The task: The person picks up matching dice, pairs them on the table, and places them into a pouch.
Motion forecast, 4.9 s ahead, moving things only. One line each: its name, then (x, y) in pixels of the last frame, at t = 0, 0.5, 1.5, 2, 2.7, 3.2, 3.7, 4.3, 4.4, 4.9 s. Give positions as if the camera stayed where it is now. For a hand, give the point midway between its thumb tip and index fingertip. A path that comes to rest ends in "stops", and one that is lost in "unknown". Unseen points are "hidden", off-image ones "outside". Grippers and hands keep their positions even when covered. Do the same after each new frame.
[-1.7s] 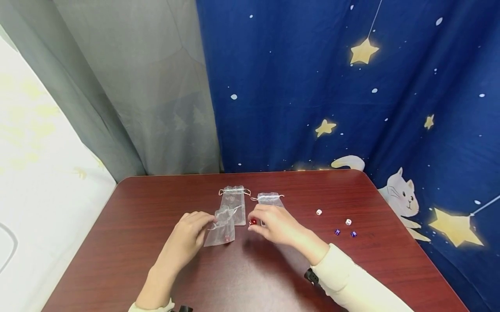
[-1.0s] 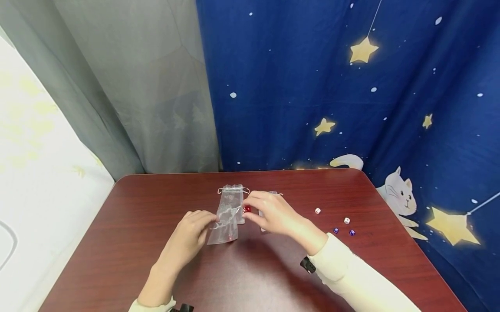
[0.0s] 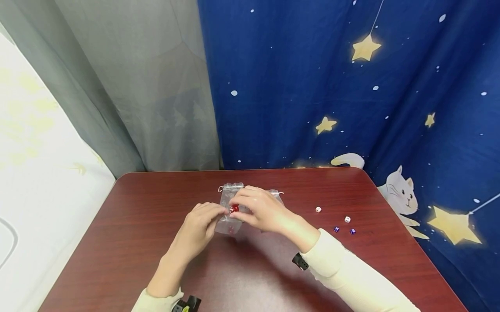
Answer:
red die: (235, 208) (232, 232) (230, 228) (230, 229) hidden hidden hidden hidden hidden hidden
sheer white drawstring pouch: (229, 224) (230, 228) (228, 222) (228, 220) (229, 208) (214, 211) (190, 211) (183, 210) (183, 211) (175, 235)
left hand: (220, 214) (220, 215) (217, 212) (211, 208) (181, 201) (158, 200) (135, 204) (133, 201) (137, 199) (164, 218)
right hand: (225, 213) (232, 208) (236, 210) (244, 201) (253, 194) (245, 192) (219, 190) (207, 184) (208, 183) (230, 193)

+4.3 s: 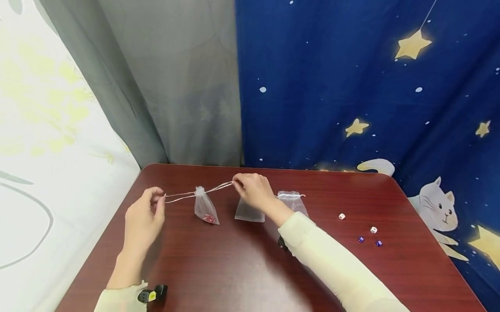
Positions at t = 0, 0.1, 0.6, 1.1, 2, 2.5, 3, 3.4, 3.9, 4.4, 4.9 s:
sheer white drawstring pouch: (205, 207) (204, 208) (196, 232) (195, 231) (196, 225) (204, 207) (214, 198) (207, 205) stops
left hand: (157, 195) (160, 193) (185, 214) (180, 245) (177, 223) (195, 186) (216, 202) (232, 212) (241, 223) (243, 228) (243, 228)
right hand: (229, 183) (230, 181) (252, 193) (251, 200) (259, 202) (268, 201) (272, 201) (285, 203) (307, 204) (330, 200) (337, 208)

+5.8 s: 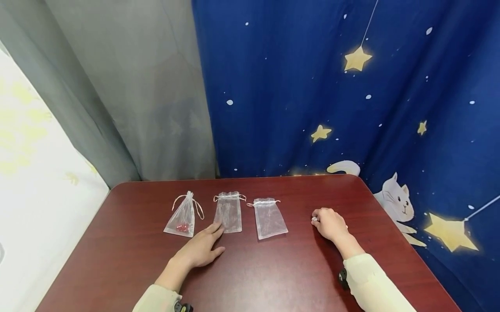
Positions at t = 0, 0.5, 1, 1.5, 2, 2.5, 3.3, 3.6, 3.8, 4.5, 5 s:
white die: (314, 219) (306, 214) (292, 215) (279, 221) (267, 230) (256, 238) (243, 253) (245, 257) stops
right hand: (309, 221) (300, 216) (286, 218) (272, 224) (261, 234) (250, 242) (238, 257) (240, 263) (240, 263) (238, 261) (247, 251)

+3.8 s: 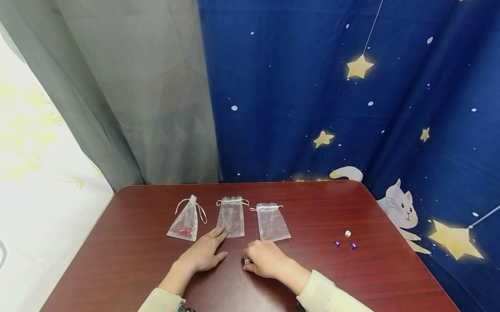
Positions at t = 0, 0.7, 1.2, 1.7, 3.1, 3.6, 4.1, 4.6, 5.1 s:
right hand: (242, 268) (241, 265) (250, 255) (258, 246) (286, 238) (297, 236) (309, 234) (323, 231) (335, 230)

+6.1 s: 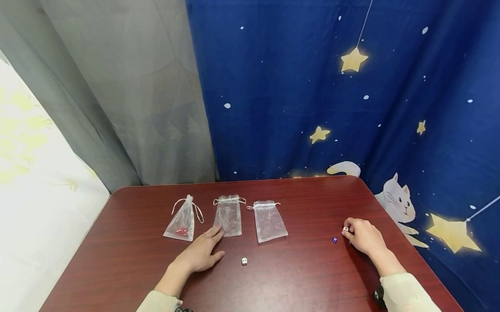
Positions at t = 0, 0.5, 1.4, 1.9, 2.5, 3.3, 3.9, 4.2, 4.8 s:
white die: (345, 229) (345, 229) (339, 224) (328, 219) (309, 224) (278, 239) (262, 247) (261, 252) (260, 254)
right hand: (341, 232) (339, 231) (332, 226) (321, 222) (302, 227) (272, 242) (257, 250) (255, 257) (253, 258)

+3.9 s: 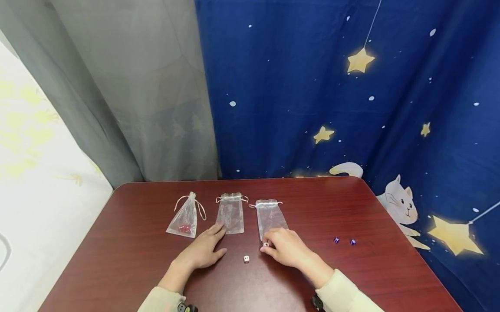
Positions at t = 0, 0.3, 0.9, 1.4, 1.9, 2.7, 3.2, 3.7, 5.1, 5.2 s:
sheer white drawstring pouch: (230, 213) (230, 213) (230, 213) (230, 213) (230, 213) (229, 213) (230, 213) (233, 201) (244, 214) (244, 216)
left hand: (221, 240) (221, 240) (221, 239) (220, 229) (215, 210) (212, 217) (214, 215) (218, 207) (226, 207) (228, 210)
right hand: (260, 249) (258, 256) (255, 256) (258, 246) (257, 234) (255, 227) (257, 226) (259, 215) (250, 217) (248, 218)

